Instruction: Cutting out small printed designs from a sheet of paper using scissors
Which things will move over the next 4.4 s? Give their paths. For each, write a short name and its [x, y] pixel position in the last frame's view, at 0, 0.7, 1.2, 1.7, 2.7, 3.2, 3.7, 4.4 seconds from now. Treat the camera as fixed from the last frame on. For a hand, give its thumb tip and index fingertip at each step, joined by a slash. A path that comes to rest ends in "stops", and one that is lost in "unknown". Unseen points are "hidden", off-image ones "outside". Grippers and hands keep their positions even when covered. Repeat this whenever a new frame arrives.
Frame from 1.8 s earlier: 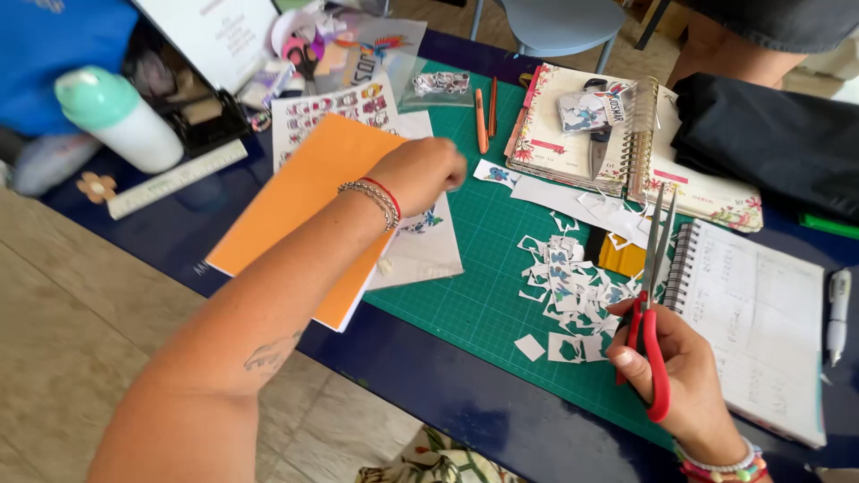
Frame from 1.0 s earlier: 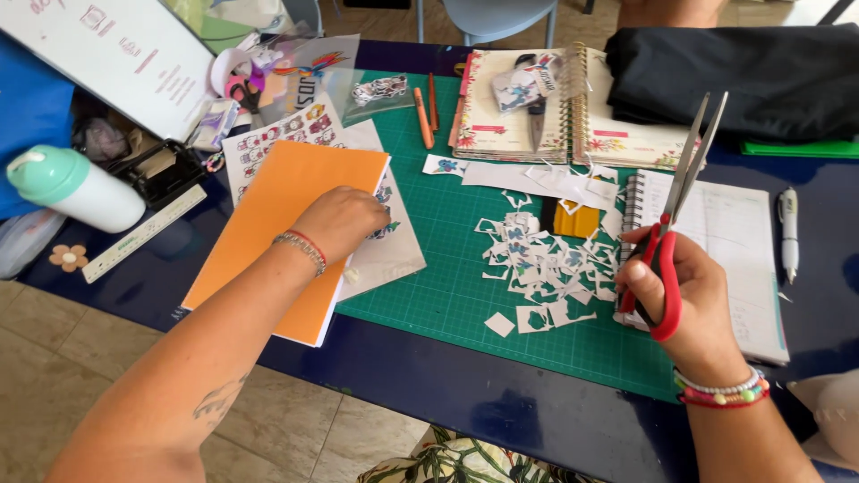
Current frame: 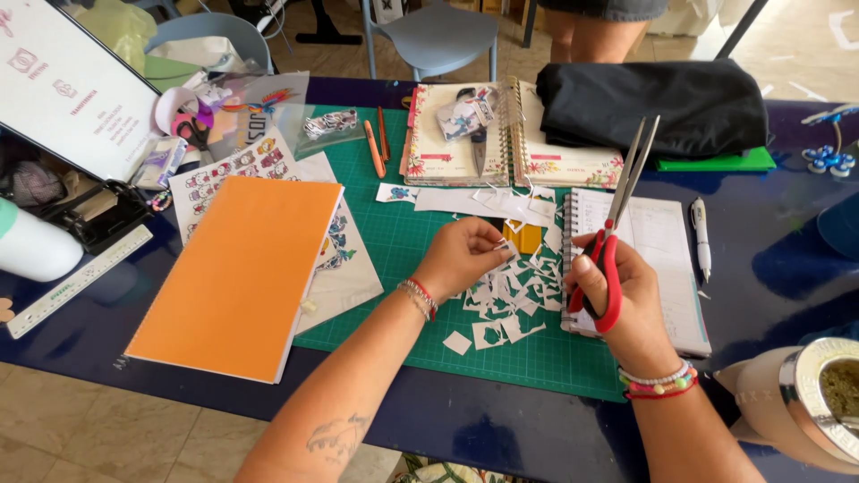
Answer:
red-handled scissors: [609, 228] [553, 255] [536, 269] [507, 295] [507, 289] [513, 288] stops
small paper piece with one blue design: [505, 247] [483, 245] [482, 234] [482, 237] [500, 251] [501, 251] [508, 260] [507, 258]
left hand: [507, 255]/[501, 240] [482, 249]/[487, 229] [472, 238]/[481, 227] [478, 241]/[479, 219] [500, 258]/[487, 256] [500, 258]/[488, 257] [507, 264]/[497, 263] [505, 263]/[496, 259]
right hand: [575, 256]/[572, 246] [529, 294]/[529, 275] [514, 310]/[516, 289] [492, 342]/[488, 305] [490, 340]/[488, 294] [497, 339]/[496, 307] stops

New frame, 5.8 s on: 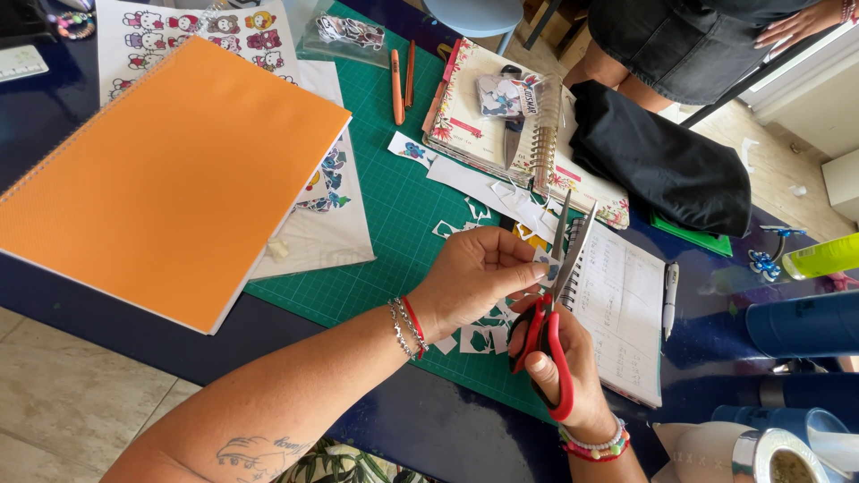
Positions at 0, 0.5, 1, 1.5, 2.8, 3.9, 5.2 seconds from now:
left hand: [544, 271]/[536, 264] [545, 275]/[538, 268] [549, 285]/[544, 270] [545, 273]/[542, 257] [539, 258]/[536, 245] [547, 277]/[550, 262] [543, 266]/[546, 252]

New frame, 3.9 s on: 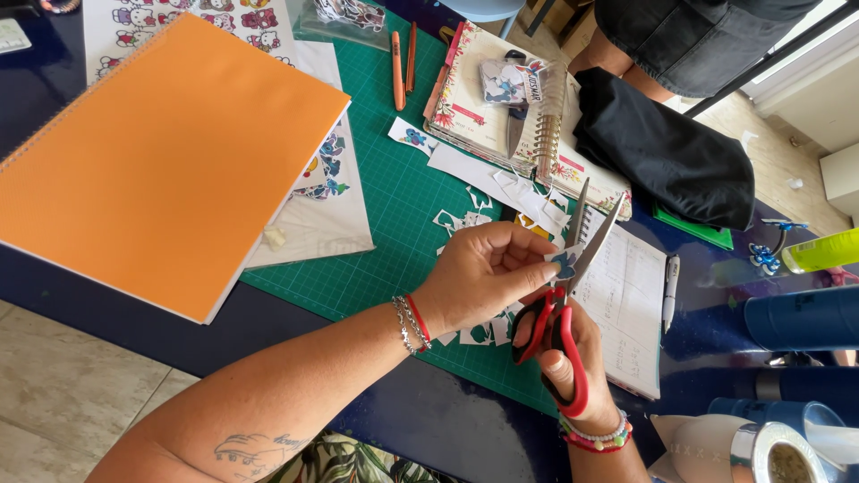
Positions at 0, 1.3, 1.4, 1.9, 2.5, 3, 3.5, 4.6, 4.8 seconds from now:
red-handled scissors: [564, 288] [560, 284] [560, 285] [564, 289] [564, 290] [553, 288] [554, 284] [542, 291] [543, 291]
small paper piece with one blue design: [565, 262] [558, 257] [556, 257] [558, 267] [558, 259] [551, 244] [553, 253] [544, 249] [544, 248]
left hand: [553, 272]/[557, 256] [549, 261]/[552, 247] [547, 257]/[549, 243] [554, 280]/[552, 265] [550, 269]/[550, 251] [542, 243]/[536, 225] [544, 254]/[541, 249] [543, 245]/[540, 241] [542, 245]/[541, 236]
right hand: [550, 355]/[524, 305] [544, 351]/[523, 304] [542, 350]/[520, 306] [548, 357]/[526, 322] [551, 356]/[525, 304] [542, 353]/[515, 303] [540, 354]/[517, 294] [532, 358]/[505, 307] [532, 356]/[507, 307]

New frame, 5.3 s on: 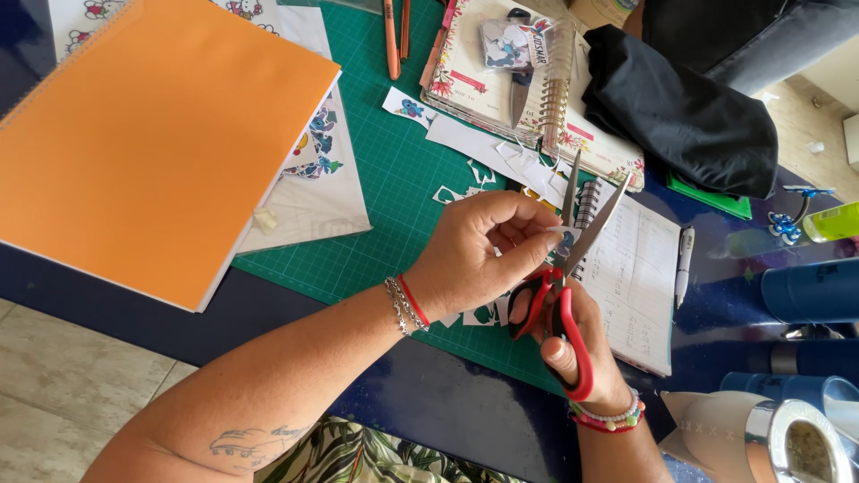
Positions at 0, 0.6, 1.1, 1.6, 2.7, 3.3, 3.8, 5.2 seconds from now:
left hand: [555, 239]/[558, 230] [558, 244]/[548, 240] [566, 259]/[548, 254] [561, 252]/[544, 247] [552, 226]/[554, 212] [552, 233]/[554, 221] [553, 239]/[552, 221] [548, 229]/[552, 211]

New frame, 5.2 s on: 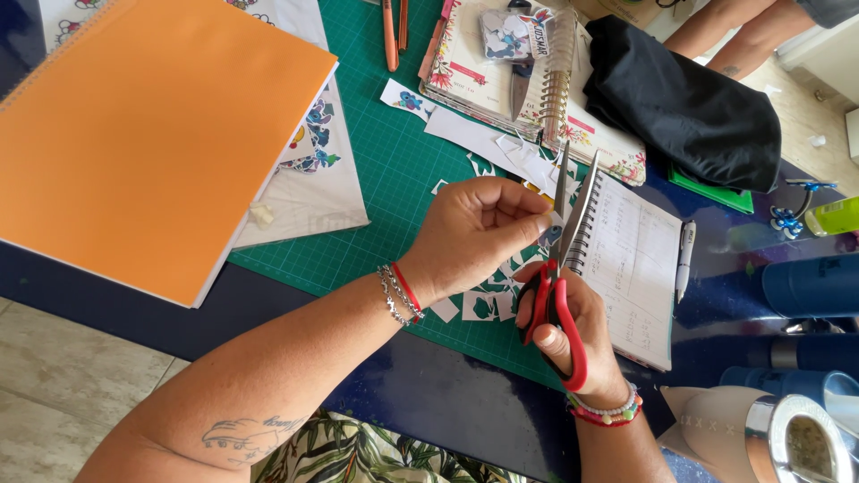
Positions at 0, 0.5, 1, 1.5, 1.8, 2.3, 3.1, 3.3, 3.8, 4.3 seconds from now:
small paper piece with one blue design: [554, 223] [548, 222] [559, 233] [560, 224] [562, 225] [559, 234] [553, 240] [556, 239] [565, 243] [569, 248]
left hand: [547, 222]/[551, 204] [556, 240]/[551, 220] [565, 249]/[559, 226] [560, 230]/[554, 211] [555, 222]/[550, 202] [552, 234]/[552, 213] [544, 236]/[546, 212] [551, 236]/[555, 216] [559, 241]/[560, 224] [561, 251]/[560, 242]

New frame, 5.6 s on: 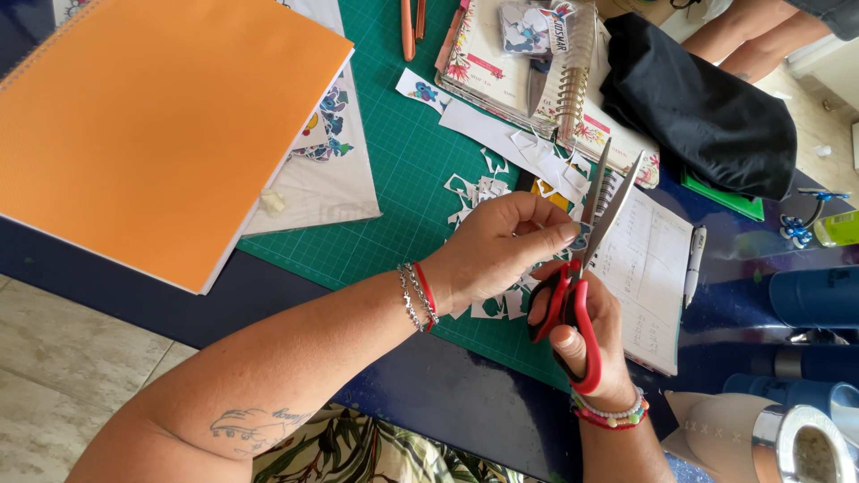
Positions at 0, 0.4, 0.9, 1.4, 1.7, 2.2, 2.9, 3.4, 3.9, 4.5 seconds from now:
red-handled scissors: [578, 262] [576, 262] [575, 267] [576, 265] [587, 256] [572, 246] [702, 239] [707, 239] [680, 245] [547, 258]
small paper piece with one blue design: [580, 237] [576, 235] [575, 232] [572, 223] [522, 131] hidden hidden hidden hidden hidden
short paper strip with blue designs: hidden hidden hidden hidden hidden [496, 214] [496, 214] [492, 204] [531, 175] [582, 203]
left hand: [580, 243]/[579, 237] [571, 227]/[571, 226] [571, 224]/[573, 222] [571, 217]/[571, 211] [521, 133]/[523, 119] [301, 99]/[317, 116] [300, 128]/[329, 137] [486, 233]/[491, 189] [507, 164]/[495, 158] [544, 203]/[540, 197]
right hand: [558, 340]/[536, 277] [558, 340]/[537, 278] [559, 342]/[537, 287] [559, 339]/[536, 289] [569, 312]/[541, 264] [543, 293]/[532, 257] [662, 265]/[642, 242] [667, 260]/[644, 241] [669, 283]/[614, 246] [530, 307]/[504, 266]

